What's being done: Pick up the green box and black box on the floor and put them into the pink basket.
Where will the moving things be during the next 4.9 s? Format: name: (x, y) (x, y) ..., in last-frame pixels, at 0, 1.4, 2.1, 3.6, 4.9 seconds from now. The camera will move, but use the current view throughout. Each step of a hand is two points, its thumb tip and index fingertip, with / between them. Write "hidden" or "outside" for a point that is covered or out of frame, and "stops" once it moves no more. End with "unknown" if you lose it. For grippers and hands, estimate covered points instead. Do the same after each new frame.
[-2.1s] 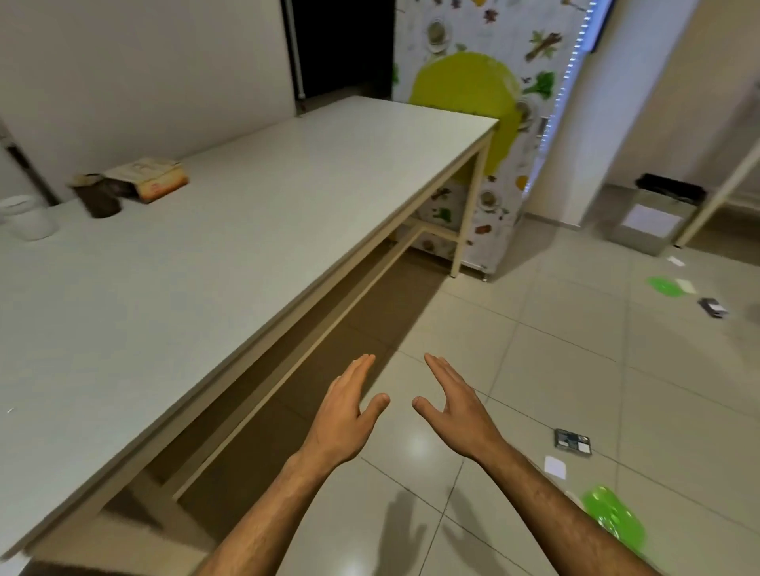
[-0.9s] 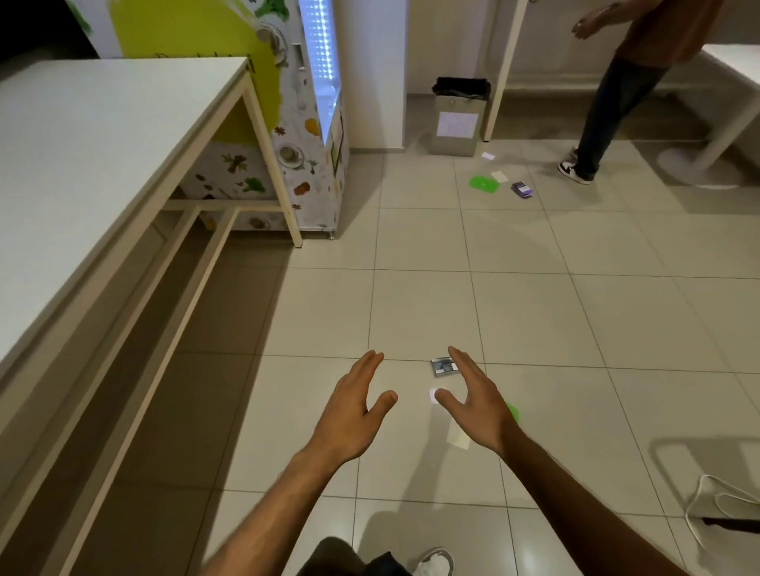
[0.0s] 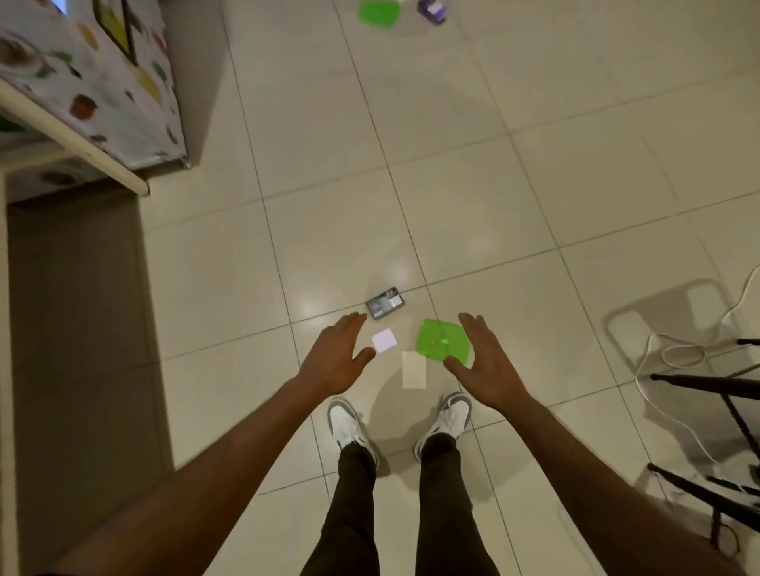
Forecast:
green plastic box lid: (443, 341) (439, 335) (445, 281) outside hidden
small black box: (385, 303) (392, 303) (343, 283) outside hidden
left hand: (371, 345)/(360, 311) (389, 320)/(380, 297) (346, 325)/(324, 279) unknown
right hand: (449, 358)/(465, 315) (458, 328)/(455, 326) (487, 275)/(484, 269) outside unknown

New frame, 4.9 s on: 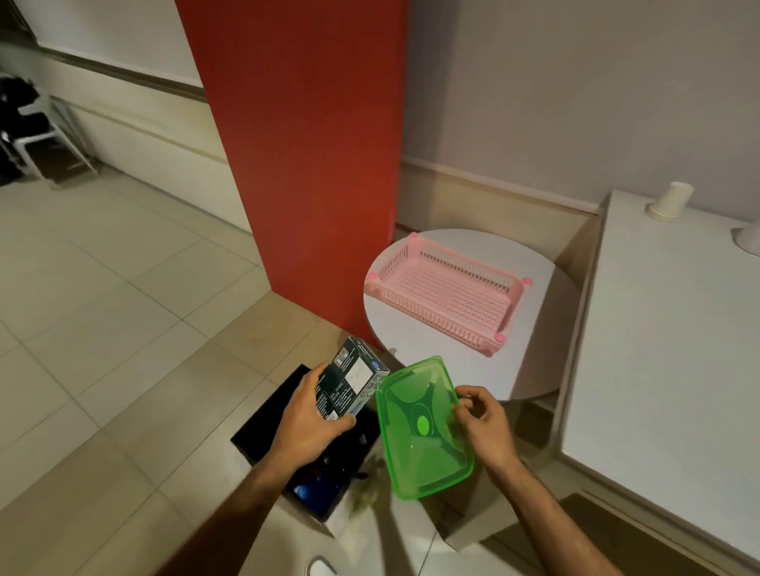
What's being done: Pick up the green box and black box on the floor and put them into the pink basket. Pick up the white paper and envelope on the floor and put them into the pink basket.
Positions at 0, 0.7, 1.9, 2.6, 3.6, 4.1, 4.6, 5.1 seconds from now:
green plastic box lid: (423, 426) (416, 299) (411, 282) stops
small black box: (350, 380) (330, 288) (355, 272) (410, 265) (442, 295) stops
left hand: (354, 417)/(333, 361) (334, 298)/(326, 278) (362, 274)/(352, 255) (415, 270)/(407, 252) (381, 280)/(353, 266) (383, 334)/(372, 292) (439, 430)/(432, 364) outside
right hand: (457, 408)/(453, 392) (435, 293)/(434, 283) (423, 269)/(426, 268) (410, 255)/(415, 245) (448, 289)/(457, 289) (446, 315)/(465, 299) (505, 423)/(533, 389) outside

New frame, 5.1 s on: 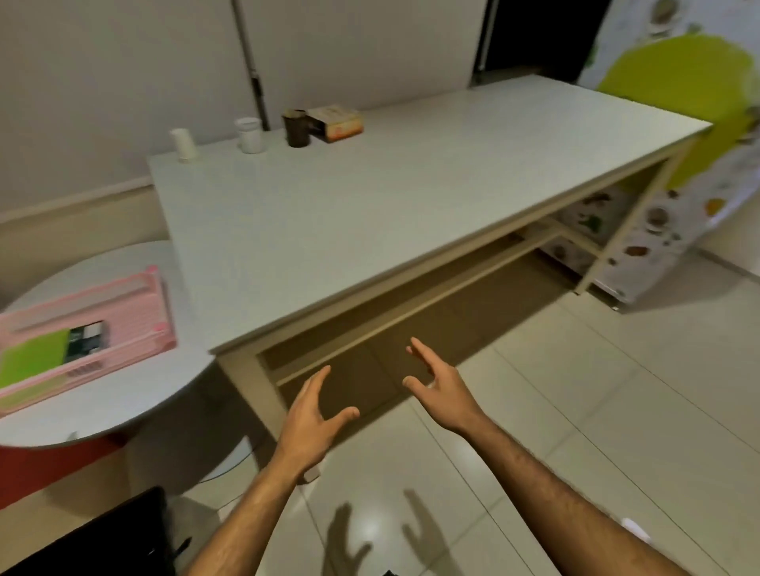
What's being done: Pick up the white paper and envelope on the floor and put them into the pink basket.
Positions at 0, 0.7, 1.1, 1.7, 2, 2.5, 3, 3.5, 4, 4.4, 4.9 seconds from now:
small white paper: (634, 527) (634, 527) (634, 527) (634, 527) (634, 527) (634, 527) (634, 527) (641, 543) (641, 535) (713, 513) outside
left hand: (358, 410)/(328, 365) (654, 451)/(635, 398) outside outside outside (756, 521)/(746, 497) (645, 535)/(651, 526) (629, 534)/(638, 528) (637, 533)/(639, 529) (702, 510)/(703, 509) outside
right hand: (406, 380)/(411, 340) (708, 476)/(731, 449) outside outside outside outside outside outside outside outside outside

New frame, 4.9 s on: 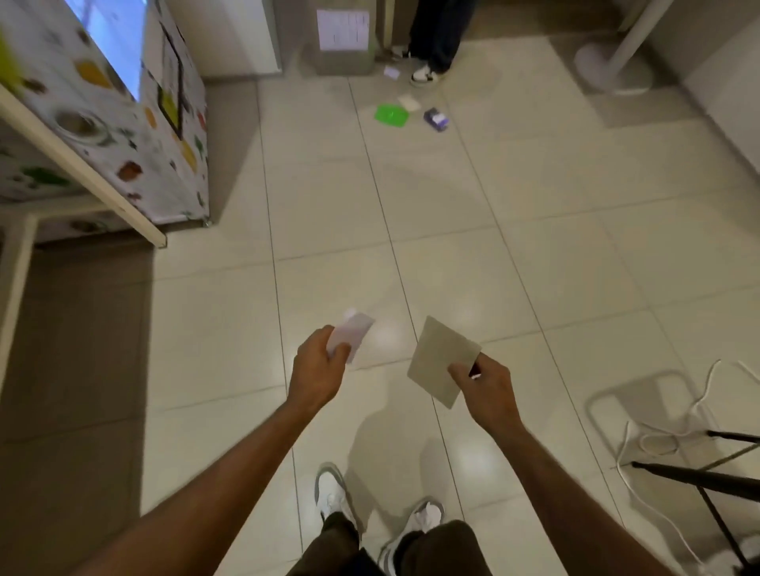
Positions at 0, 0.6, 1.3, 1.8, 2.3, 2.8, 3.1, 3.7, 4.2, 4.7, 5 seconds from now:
small white paper: (350, 334) (302, 457) outside hidden hidden hidden hidden hidden hidden hidden hidden
beige envelope: (442, 361) (410, 387) outside hidden hidden hidden hidden hidden hidden hidden hidden
left hand: (341, 347)/(338, 354) (306, 478)/(310, 473) outside unknown
right hand: (454, 368)/(454, 368) (428, 378)/(423, 381) outside unknown

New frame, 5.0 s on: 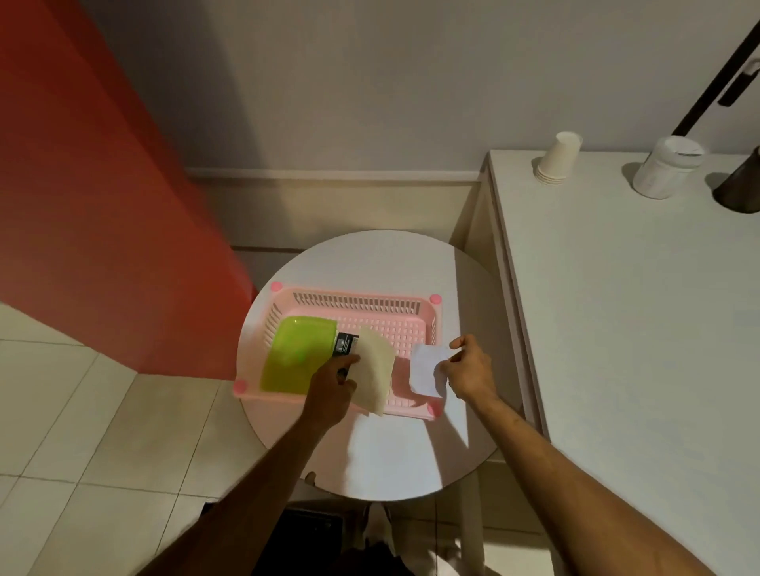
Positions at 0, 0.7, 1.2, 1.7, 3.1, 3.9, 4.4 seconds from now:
small white paper: (430, 369) (413, 366) (424, 367) (419, 389) (422, 360) (406, 359) (401, 358)
beige envelope: (370, 369) (375, 363) (377, 369) (371, 387) (378, 367) stops
left hand: (348, 389)/(356, 361) (363, 386)/(361, 358) (369, 394)/(362, 370) (392, 448)/(395, 410) (357, 382)/(365, 374) (365, 387)/(375, 361) (370, 378)/(374, 356)
right hand: (444, 369)/(451, 351) (432, 362)/(430, 359) (432, 372)/(431, 366) (453, 460)/(460, 432) (424, 375)/(423, 357) (413, 350)/(405, 346) (427, 352)/(418, 342)

